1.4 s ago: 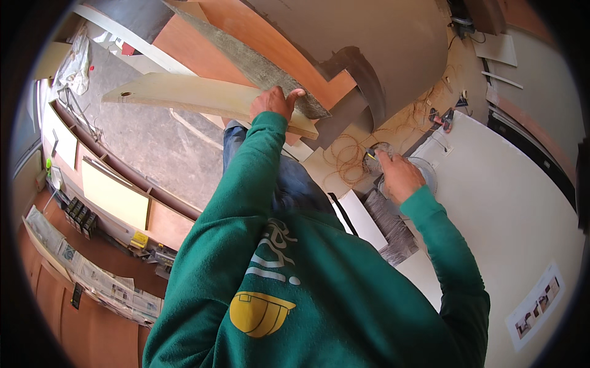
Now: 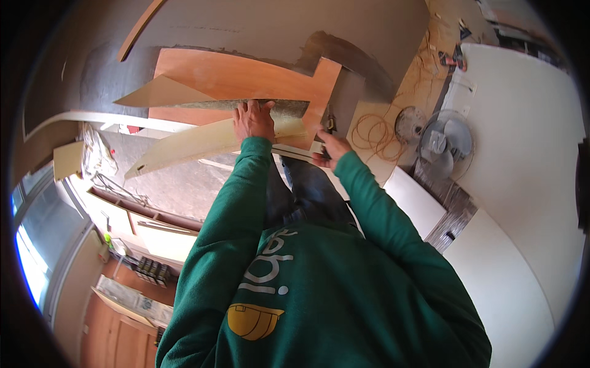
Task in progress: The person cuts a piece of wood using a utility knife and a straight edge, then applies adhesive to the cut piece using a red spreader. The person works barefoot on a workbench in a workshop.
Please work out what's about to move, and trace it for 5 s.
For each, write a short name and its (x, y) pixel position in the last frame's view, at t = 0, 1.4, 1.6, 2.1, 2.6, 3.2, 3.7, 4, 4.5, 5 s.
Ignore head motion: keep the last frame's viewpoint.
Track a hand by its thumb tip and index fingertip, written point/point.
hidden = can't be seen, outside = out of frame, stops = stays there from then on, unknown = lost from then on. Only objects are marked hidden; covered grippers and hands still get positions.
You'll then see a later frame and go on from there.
cream cabinet door panel with hinge holes: (212, 140) (250, 146) (242, 148) (226, 151) (220, 157) (229, 152) (231, 150) (231, 149) (226, 156) (237, 152)
grey laminate sheet: (235, 105) (267, 92) (263, 94) (247, 96) (244, 104) (250, 97) (253, 94) (254, 92) (248, 98) (262, 92)
utility knife: (329, 129) (350, 150) (357, 172) (304, 155) (346, 182) (305, 138) (327, 164) (310, 145) (307, 153) (306, 153)
left hand: (270, 103)/(258, 108) (317, 161)/(312, 131) (318, 175)/(306, 134) (292, 167)/(295, 136) (284, 169)/(292, 137) (287, 160)/(299, 129) unknown
right hand: (320, 128)/(322, 138) (345, 161)/(338, 167) (361, 184)/(362, 180) (314, 172)/(308, 155) (355, 196)/(352, 183) (298, 157)/(299, 154) (352, 188)/(336, 169) (321, 162)/(311, 149) (323, 164)/(311, 153) (330, 169)/(314, 153)

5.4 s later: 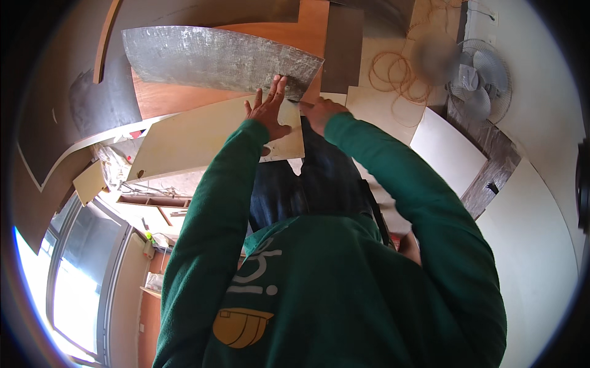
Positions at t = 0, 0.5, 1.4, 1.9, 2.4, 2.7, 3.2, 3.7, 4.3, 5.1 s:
cream cabinet door panel with hinge holes: (214, 136) (231, 132) (233, 126) (235, 123) (230, 120) (223, 125) (208, 123) (157, 200) (165, 293) (171, 289)
grey laminate sheet: (221, 60) (235, 52) (241, 44) (245, 40) (241, 29) (218, 26) (195, 27) (162, 59) (130, 207) (186, 217)
utility knife: (297, 102) (296, 101) (309, 88) (299, 87) (392, 111) (366, 91) (274, 25) (279, 54) (164, 312) (200, 244)
right hand: (316, 114)/(308, 102) (312, 115)/(302, 104) (326, 99)/(318, 89) (305, 97)/(307, 92) (397, 129)/(401, 110) (362, 104)/(366, 100) (270, 30)/(281, 34) (254, 68)/(273, 55) (168, 312)/(164, 297) (200, 252)/(206, 246)

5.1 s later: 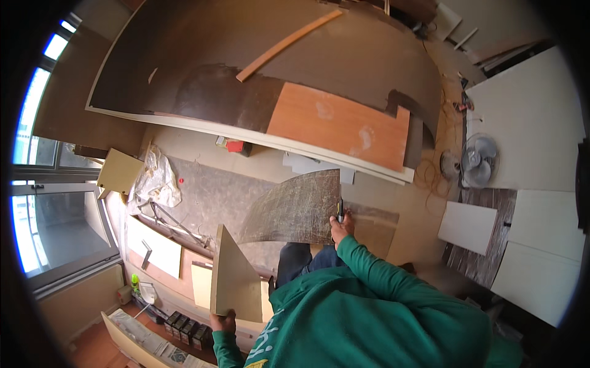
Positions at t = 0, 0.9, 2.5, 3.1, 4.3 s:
cream cabinet door panel with hinge holes: (234, 281) (251, 256) (242, 213) (263, 166) (145, 248)
grey laminate sheet: (295, 210) (296, 172) stops
utility knife: (340, 210) (381, 220) (387, 216) (379, 138) (338, 135)
left hand: (231, 314)/(229, 311) (239, 290)/(236, 288) (237, 261)/(230, 255) (262, 207)/(251, 201) (140, 289)/(130, 280)
right hand: (333, 221)/(340, 219) (372, 224)/(374, 227) (383, 223)/(387, 226) (374, 138)/(375, 148) (157, 231)/(161, 227)

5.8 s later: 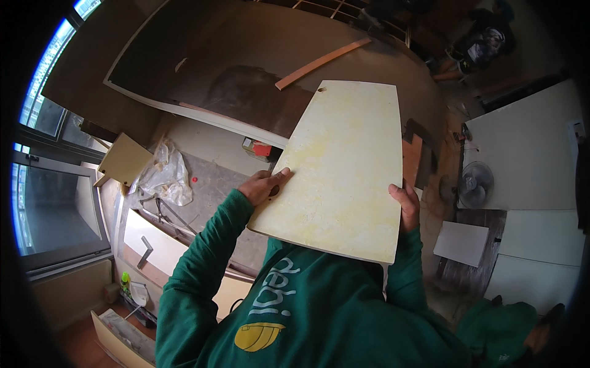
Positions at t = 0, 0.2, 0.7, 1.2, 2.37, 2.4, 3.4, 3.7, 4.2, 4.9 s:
cream cabinet door panel with hinge holes: (341, 166) (344, 161) (320, 158) (302, 156) (191, 107) (193, 107) (336, 151) (342, 139) (368, 129) (366, 138)
utility knife: (399, 146) (399, 146) (399, 146) (399, 146) (399, 146) (399, 146) (412, 126) (411, 127) (426, 129) (418, 142)
left hand: (284, 167)/(282, 186) (287, 168)/(284, 185) (243, 178)/(251, 183) (192, 167)/(224, 170) (172, 142)/(182, 123) (176, 140)/(183, 123) (373, 119)/(366, 118) (381, 119)/(377, 118) (386, 122)/(387, 122) (389, 134)/(387, 140)
right hand: (396, 188)/(386, 170) (400, 182)/(388, 165) (362, 174)/(351, 155) (317, 175)/(306, 153) (316, 186)/(317, 153) (338, 179)/(343, 154) (409, 127)/(401, 139) (403, 131)/(401, 135) (423, 145)/(424, 147) (411, 160)/(415, 161)

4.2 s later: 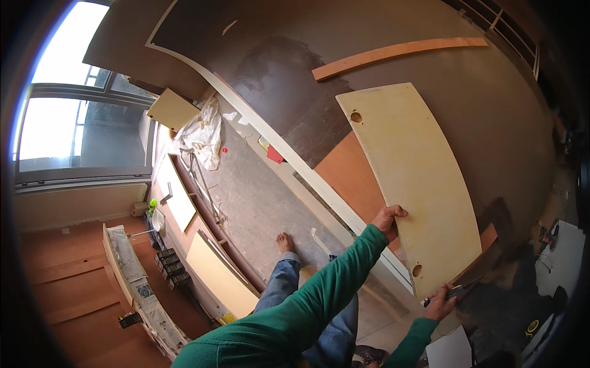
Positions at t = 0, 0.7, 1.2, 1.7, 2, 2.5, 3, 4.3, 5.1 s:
utility knife: (449, 293) (439, 284) (428, 252) (352, 234) (346, 225) (364, 210) (356, 161) (326, 175) (391, 89)
long wooden strip: (403, 49) (403, 49) (403, 49) (394, 38) (392, 49) (399, 29) (415, 40) stops
left hand: (402, 214)/(412, 210) (413, 226)/(409, 230) (380, 190)/(377, 192) (316, 56)/(314, 43) (304, 56)/(310, 45) (321, 13)/(324, 10) (245, 148)/(248, 147) (234, 210)/(239, 209) (243, 148)/(245, 150)
right hand: (447, 285)/(449, 286) (429, 278)/(439, 279) (408, 242)/(419, 244) (330, 231)/(342, 237) (328, 224)/(349, 236) (350, 194)/(359, 200) (320, 121)/(334, 124) (279, 148)/(282, 166) (254, 143)/(257, 145)

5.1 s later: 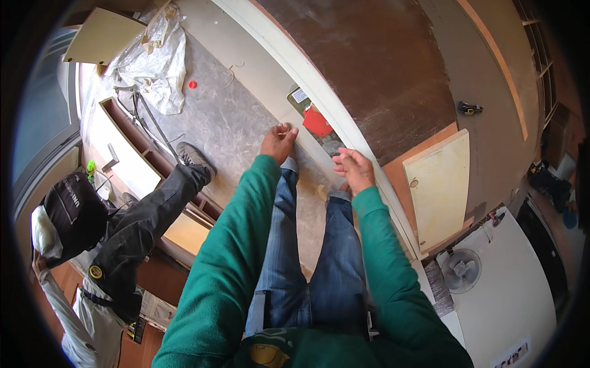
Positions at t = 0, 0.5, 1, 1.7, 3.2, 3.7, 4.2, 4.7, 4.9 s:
red spreader: (316, 121) (238, 145) (224, 115) (231, 136) (429, 250) (409, 227) (384, 240) (404, 254) (409, 260)
rectangular adhesive tin: (306, 108) (306, 108) (302, 100) (312, 123) (431, 304) (447, 287) (465, 280) (469, 269) (472, 266)
left hand: (287, 134)/(281, 131) (233, 139)/(234, 141) (219, 110)/(222, 113) (235, 138)/(236, 142) (439, 266)/(435, 268) (422, 246)/(414, 244) (396, 255)/(389, 252) (415, 266)/(406, 265) (420, 272)/(410, 272)
right hand: (340, 151)/(336, 147) (297, 112)/(316, 117) (295, 73)/(284, 88) (303, 108)/(303, 122) (440, 320)/(449, 320) (455, 302)/(458, 304) (472, 289)/(475, 293) (474, 280)/(480, 283) (476, 278)/(483, 281)

